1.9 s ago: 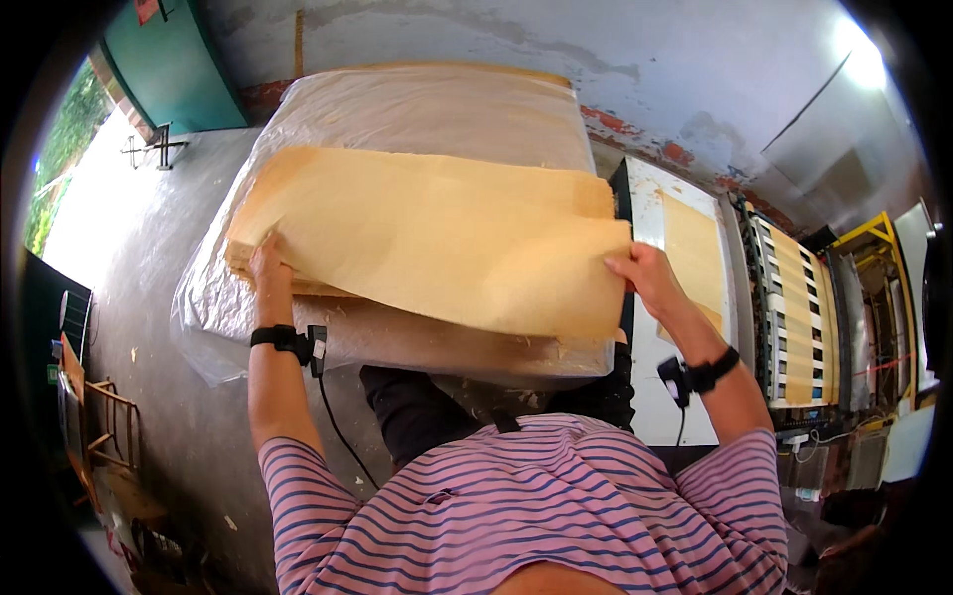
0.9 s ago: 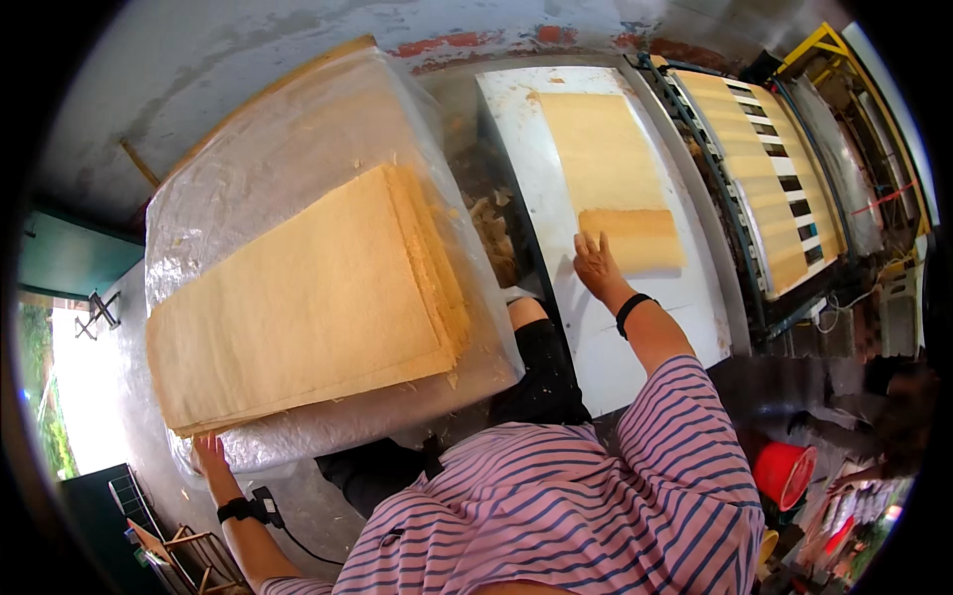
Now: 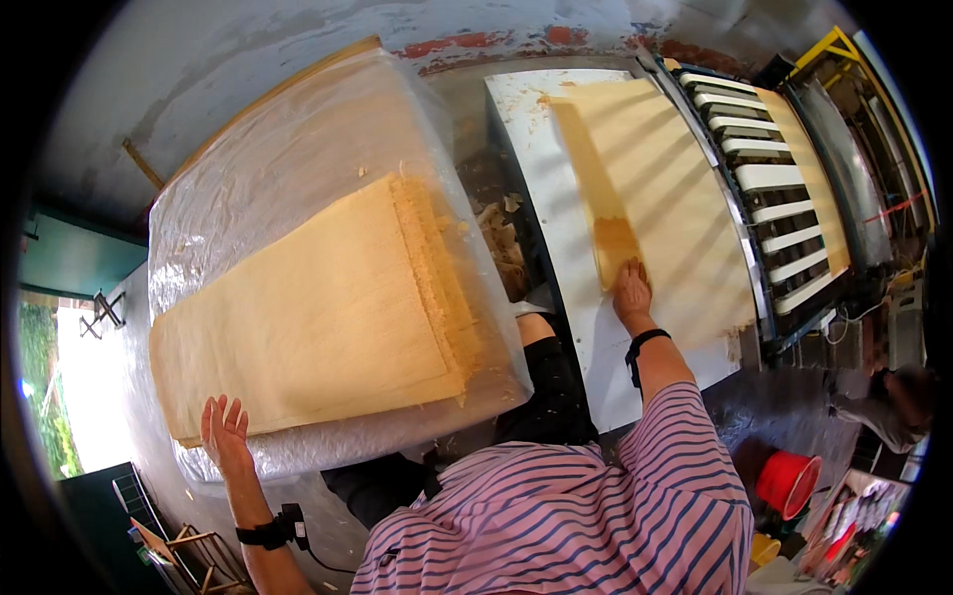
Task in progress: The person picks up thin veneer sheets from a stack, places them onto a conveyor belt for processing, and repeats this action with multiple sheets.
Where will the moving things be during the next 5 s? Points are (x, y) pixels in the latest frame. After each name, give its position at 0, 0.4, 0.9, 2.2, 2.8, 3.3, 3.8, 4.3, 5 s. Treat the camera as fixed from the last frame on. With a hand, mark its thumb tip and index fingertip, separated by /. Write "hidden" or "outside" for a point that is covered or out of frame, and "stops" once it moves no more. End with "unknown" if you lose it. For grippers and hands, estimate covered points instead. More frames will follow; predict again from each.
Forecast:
thin yellow veneer sheet: (596, 201) (605, 221) (716, 266) (572, 313) stops
thin yellow veneer sheet: (670, 201) (651, 206) (682, 173) (400, 69) (290, 279) (282, 285) (273, 289) (265, 284) (306, 274)
left hand: (209, 403)/(210, 395) (209, 400)/(209, 392) (242, 359)/(246, 341) (129, 296)/(135, 276) (181, 408)/(184, 393) (192, 396)/(196, 386) (171, 428)/(182, 398) (244, 370)/(281, 345) (278, 369)/(282, 364)
right hand: (628, 281)/(629, 261) (640, 263)/(638, 257) (739, 162)/(744, 167) unknown

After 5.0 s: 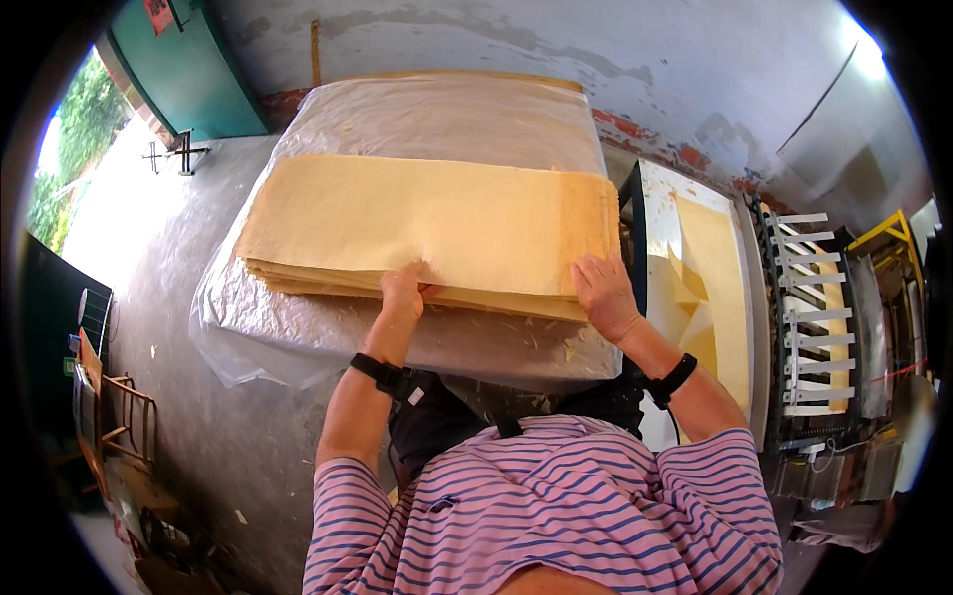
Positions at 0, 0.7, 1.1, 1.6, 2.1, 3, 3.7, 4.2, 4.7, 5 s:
thin yellow veneer sheet: (691, 320) (691, 320) (691, 320) (691, 320) (691, 320) (711, 338) (725, 311) (799, 103) outside (526, 43)
thin yellow veneer sheet: (432, 223) (396, 222) (396, 222) (396, 222) (396, 222) hidden hidden hidden hidden hidden
thin yellow veneer sheet: (722, 290) (722, 290) (730, 302) (727, 346) (700, 208) (417, 233) (426, 221) stops
left hand: (417, 256)/(419, 257) (505, 300)/(507, 315) (645, 331)/(637, 330) (699, 382)/(709, 377) (619, 99)/(642, 104) (235, 260)/(242, 255) (416, 244)/(412, 235) (623, 278)/(634, 282) (624, 166)/(681, 186) (631, 214)/(673, 224)
right hand: (584, 282)/(579, 266) (678, 411)/(693, 411) (718, 378)/(715, 378) (728, 440)/(724, 427) (694, 354)/(688, 349) (664, 330)/(675, 315) (752, 267)/(753, 266) unknown

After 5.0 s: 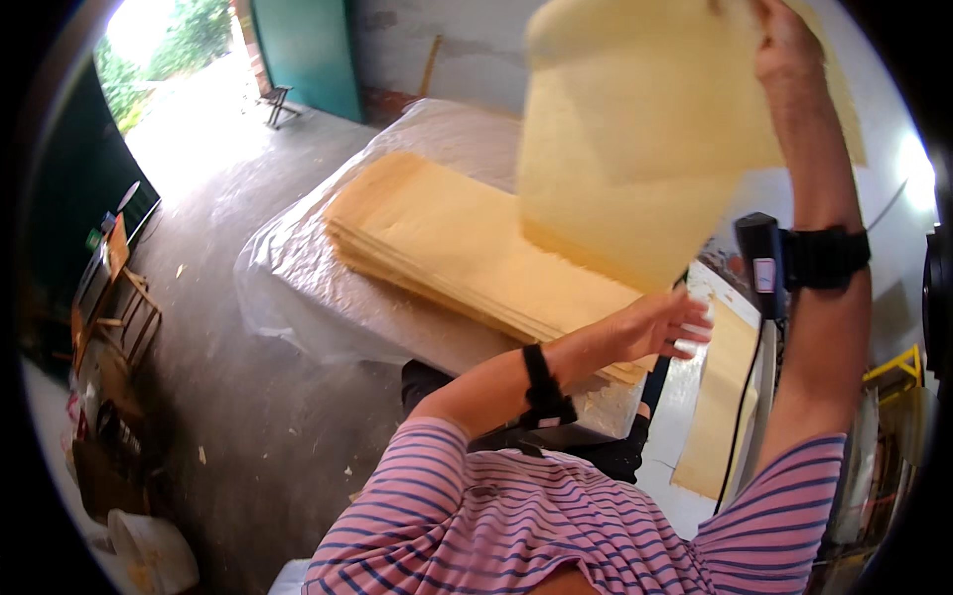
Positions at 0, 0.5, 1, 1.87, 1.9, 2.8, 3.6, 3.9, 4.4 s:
thin yellow veneer sheet: (640, 134) (626, 171) (666, 188) (491, 264) (493, 276) (516, 236) (531, 269) stops
thin yellow veneer sheet: (800, 385) (800, 385) (800, 385) (800, 385) (800, 385) (800, 385) (800, 385) (800, 385) (757, 416)
left hand: (680, 285)/(707, 305) (390, 131)/(482, 150) (538, 160)/(623, 180) (355, 202)/(363, 200) (354, 204)/(363, 202) (351, 106)/(369, 101) (310, 210)/(299, 217) (419, 188)/(392, 179) (578, 245)/(555, 230)
right hand: outside (782, 0)/outside (736, 41)/(714, 24) (633, 274)/(633, 277) (633, 297)/(632, 306) (702, 263)/(699, 271) (664, 434)/(668, 432) (635, 494)/(643, 488) (677, 476)/(667, 483)

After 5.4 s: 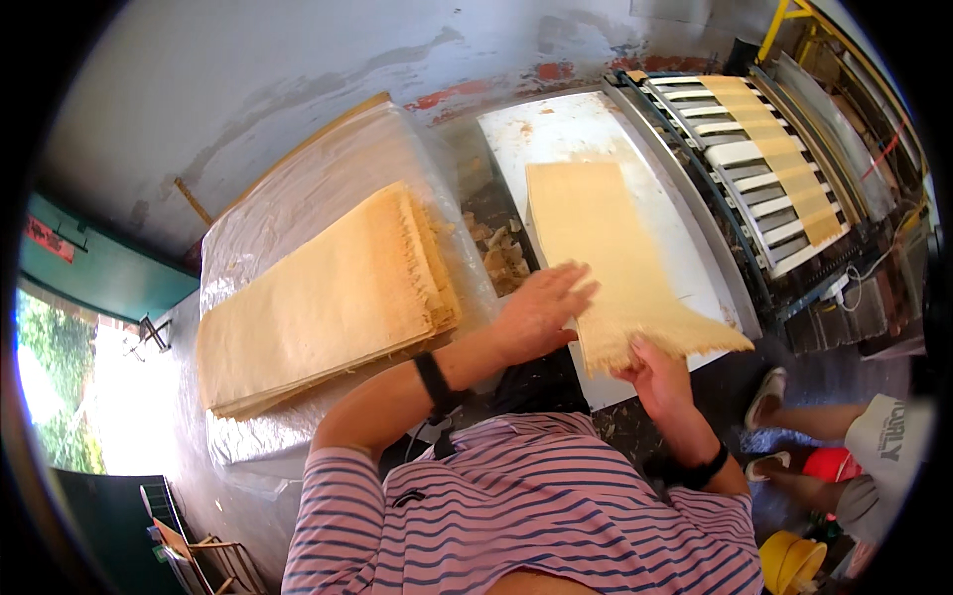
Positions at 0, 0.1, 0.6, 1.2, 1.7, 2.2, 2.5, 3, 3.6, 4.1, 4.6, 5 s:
thin yellow veneer sheet: (603, 260) (589, 283) (433, 185) (303, 302) (316, 311) (309, 295) (309, 295) (309, 295) (309, 295) (309, 295) hidden hidden
thin yellow veneer sheet: (603, 260) (573, 292) (462, 173) (280, 316) (290, 326) (263, 352) (253, 412) (287, 301) (309, 364) (255, 410) (270, 339) (272, 337)
left hand: (574, 322)/(588, 275) (582, 332)/(606, 303) (289, 190)/(292, 177) (219, 371)/(220, 367) (234, 388)/(230, 393) (250, 331)/(213, 318) (291, 345)/(278, 323) (204, 234)/(213, 232) (183, 353)/(187, 347) (182, 383)/(179, 374) (214, 378)/(213, 379) (214, 348)/(203, 339)
right hand: (640, 336)/(637, 321) (646, 358)/(640, 336) (627, 295)/(628, 298) (415, 193)/(419, 186) (429, 203)/(429, 177) (371, 245)/(366, 234) (376, 329)/(360, 339) (553, 170)/(533, 166) (424, 373)/(433, 377) (397, 382)/(393, 367) (350, 187)/(348, 182) (412, 185)/(415, 182)

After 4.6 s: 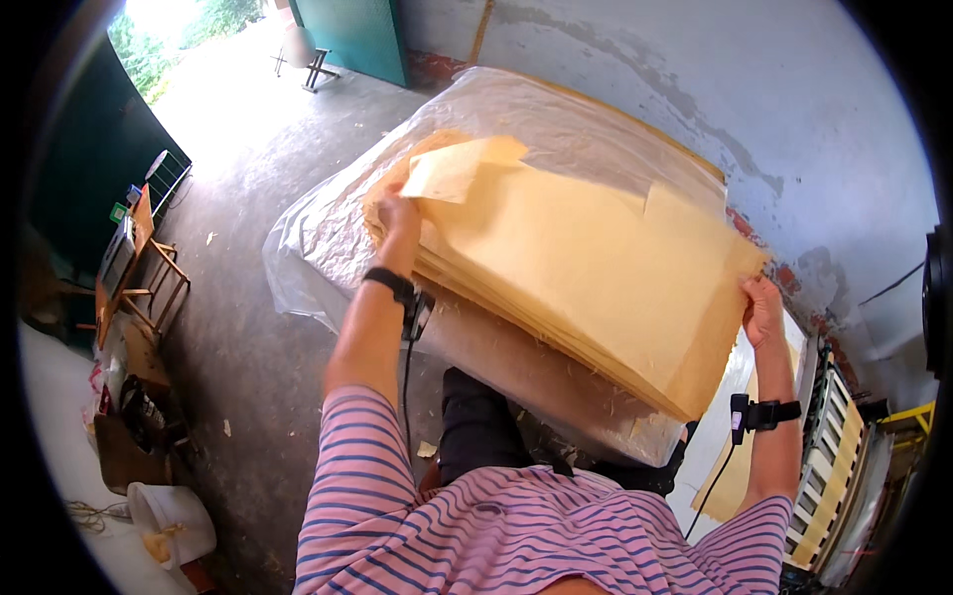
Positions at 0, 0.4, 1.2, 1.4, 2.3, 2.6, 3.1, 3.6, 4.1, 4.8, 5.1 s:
thin yellow veneer sheet: (573, 268) (564, 264) (552, 265) (562, 269) (619, 286) stops
pair of yellow veneer sheets: (730, 469) (730, 469) (730, 469) (730, 469) (730, 469) (730, 469) (730, 469) (780, 455) (771, 458) stops
left hand: (408, 187)/(400, 184) (476, 182)/(483, 163) (417, 193)/(416, 198) (406, 207)/(408, 209) (591, 277)/(582, 273) (679, 327)/(672, 319) (662, 334)/(655, 327) (649, 342)/(644, 336) (655, 357)/(648, 349) (646, 363)/(641, 357) (650, 368)/(646, 362)
right hand: (744, 275)/(740, 265) (741, 306)/(737, 301) (734, 317)/(731, 316) (716, 315)/(718, 317) (663, 496)/(676, 489) (660, 511)/(673, 507) (694, 496)/(700, 490) (675, 500)/(685, 495) (673, 504)/(690, 512) (660, 505)/(671, 499) (670, 498)/(679, 493)

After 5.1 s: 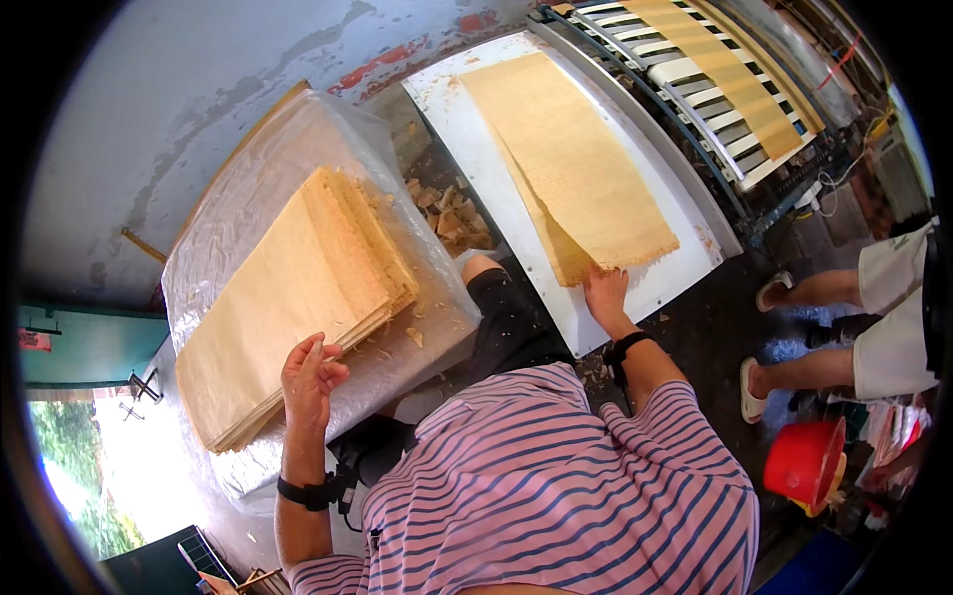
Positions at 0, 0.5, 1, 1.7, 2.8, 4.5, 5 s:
pair of yellow veneer sheets: (570, 167) (572, 170) (571, 166) (573, 168) (587, 259) (218, 75) (127, 239)
left hand: (316, 342)/(321, 334) (326, 330)/(333, 323) (336, 326)/(343, 319) (349, 326)/(356, 319) (345, 360)/(351, 352) (135, 375)/(131, 325) (92, 452)/(85, 434)
right hand: (588, 281)/(591, 267) (582, 288)/(591, 282) (567, 291)/(577, 273) (582, 280)/(596, 263) (610, 325)/(608, 321) unknown

